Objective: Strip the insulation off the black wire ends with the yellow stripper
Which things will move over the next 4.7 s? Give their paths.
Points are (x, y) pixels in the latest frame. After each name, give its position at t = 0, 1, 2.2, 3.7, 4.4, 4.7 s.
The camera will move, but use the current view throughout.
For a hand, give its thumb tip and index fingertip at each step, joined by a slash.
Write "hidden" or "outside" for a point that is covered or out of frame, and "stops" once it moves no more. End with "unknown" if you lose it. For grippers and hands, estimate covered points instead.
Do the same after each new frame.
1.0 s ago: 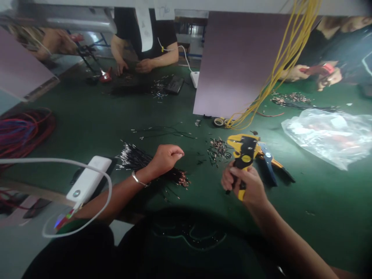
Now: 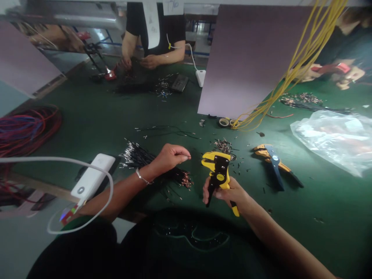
yellow and black wire stripper: (220, 176) (218, 177) (217, 177) (221, 173) (223, 169) (225, 166)
thin black wire: (192, 158) (192, 158) (192, 158) (194, 156) (191, 152) (189, 151)
right hand: (216, 196)/(207, 188) (210, 192)/(208, 189) (208, 190)/(209, 189) (212, 187)/(213, 188) (211, 182)/(212, 180) (216, 180)/(215, 175)

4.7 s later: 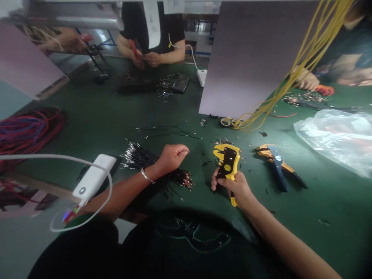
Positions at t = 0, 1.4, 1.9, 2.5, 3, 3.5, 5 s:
yellow and black wire stripper: (228, 167) (222, 175) (223, 175) (226, 170) (225, 171) (225, 171) (224, 167)
thin black wire: (191, 151) (197, 155) (200, 156) (200, 161) (209, 171) (211, 173) (202, 159)
left hand: (188, 152)/(190, 155) (193, 160)/(197, 159) (196, 160)/(199, 163) (195, 161)/(197, 165) (204, 173)/(206, 181) (206, 176)/(206, 182) (199, 160)/(202, 164)
right hand: (219, 180)/(218, 176) (213, 187)/(210, 179) (214, 187)/(210, 179) (217, 182)/(214, 175) (215, 182)/(214, 177) (214, 181)/(213, 178) (216, 179)/(215, 176)

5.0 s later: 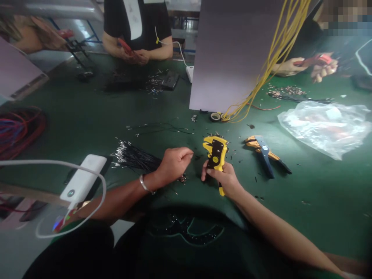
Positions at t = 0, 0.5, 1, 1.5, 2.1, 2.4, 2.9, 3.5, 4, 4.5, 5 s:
yellow and black wire stripper: (216, 159) (213, 169) (214, 169) (214, 170) (213, 170) (211, 170) (211, 169) (213, 167) (214, 166) (213, 167) (226, 162)
left hand: (192, 154)/(195, 158) (190, 152)/(192, 154) (189, 154)/(192, 156) (188, 153)/(192, 156) (189, 154)/(191, 156) (189, 153)/(192, 155) (191, 153)/(192, 155) (190, 152)/(192, 155) (191, 152)/(193, 155) (190, 152)/(193, 154) (187, 148)/(189, 151)
right hand: (208, 171)/(208, 168) (207, 185)/(202, 178) (208, 186)/(203, 181) (206, 185)/(204, 182) (204, 185)/(205, 183) (204, 184)/(204, 182) (205, 184)/(204, 181) (208, 186)/(206, 182) (208, 183)/(208, 180) (203, 180)/(204, 178) (215, 176)/(212, 169)

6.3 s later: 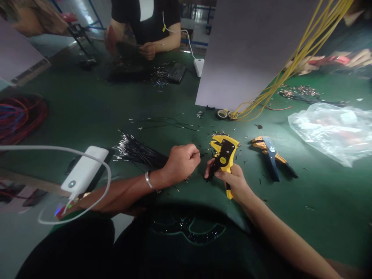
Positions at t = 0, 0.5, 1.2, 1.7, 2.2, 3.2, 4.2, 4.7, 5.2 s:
thin black wire: (201, 153) (213, 160) (212, 159) (211, 158) (208, 154) (203, 142) (203, 148) stops
left hand: (194, 154)/(197, 160) (208, 163)/(209, 171) (208, 162)/(209, 169) (208, 160)/(214, 162) (207, 155)/(208, 158) (199, 143)/(200, 146) (203, 149)/(203, 149) stops
right hand: (215, 173)/(210, 165) (214, 175)/(213, 175) (211, 172)/(213, 174) (210, 169)/(215, 174) (211, 165)/(216, 171) (217, 180)/(211, 170) (214, 183)/(210, 177) (211, 181)/(211, 178) (210, 181)/(211, 178)

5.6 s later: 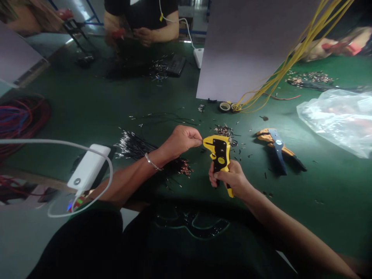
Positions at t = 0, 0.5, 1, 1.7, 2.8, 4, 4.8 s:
yellow and black wire stripper: (221, 160) (223, 159) (234, 151) (225, 157) (248, 148) (243, 150) (225, 158)
thin black wire: (202, 142) (201, 140) (201, 138) (201, 139) (214, 157) (206, 141) (206, 140)
left hand: (201, 143)/(202, 144) (201, 140)/(200, 142) (197, 137)/(199, 142) (196, 139)/(196, 146) (208, 158)/(206, 165) (203, 142)/(204, 145) (203, 140)/(203, 144)
right hand: (215, 177)/(213, 173) (217, 178)/(213, 169) (221, 168)/(219, 157) (214, 174)/(212, 164) (226, 160)/(228, 152) (223, 160)/(224, 156) (218, 178)/(212, 169)

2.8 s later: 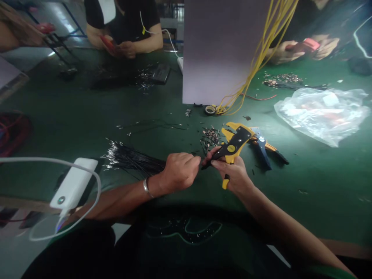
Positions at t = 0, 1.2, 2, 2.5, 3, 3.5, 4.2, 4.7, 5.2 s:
yellow and black wire stripper: (231, 149) (227, 151) (212, 160) (211, 161) (211, 163) (211, 164) (211, 162) stops
thin black wire: (201, 160) (192, 145) (192, 145) (192, 145) (193, 148) (191, 149) (192, 146) stops
left hand: (195, 162)/(194, 169) (190, 147)/(191, 149) (189, 145)/(190, 148) (188, 146)/(191, 150) (191, 149)/(191, 149) (190, 150)/(191, 150) (190, 148)/(192, 151) (189, 148)/(191, 151) (188, 147)/(189, 151)
right hand: (213, 162)/(214, 154) (210, 163)/(211, 158) (206, 181)/(200, 173) (205, 182)/(199, 174) (204, 184)/(198, 176) (201, 182)/(201, 177) (201, 178)/(203, 175) (203, 177)/(204, 174) (204, 178)/(204, 175)

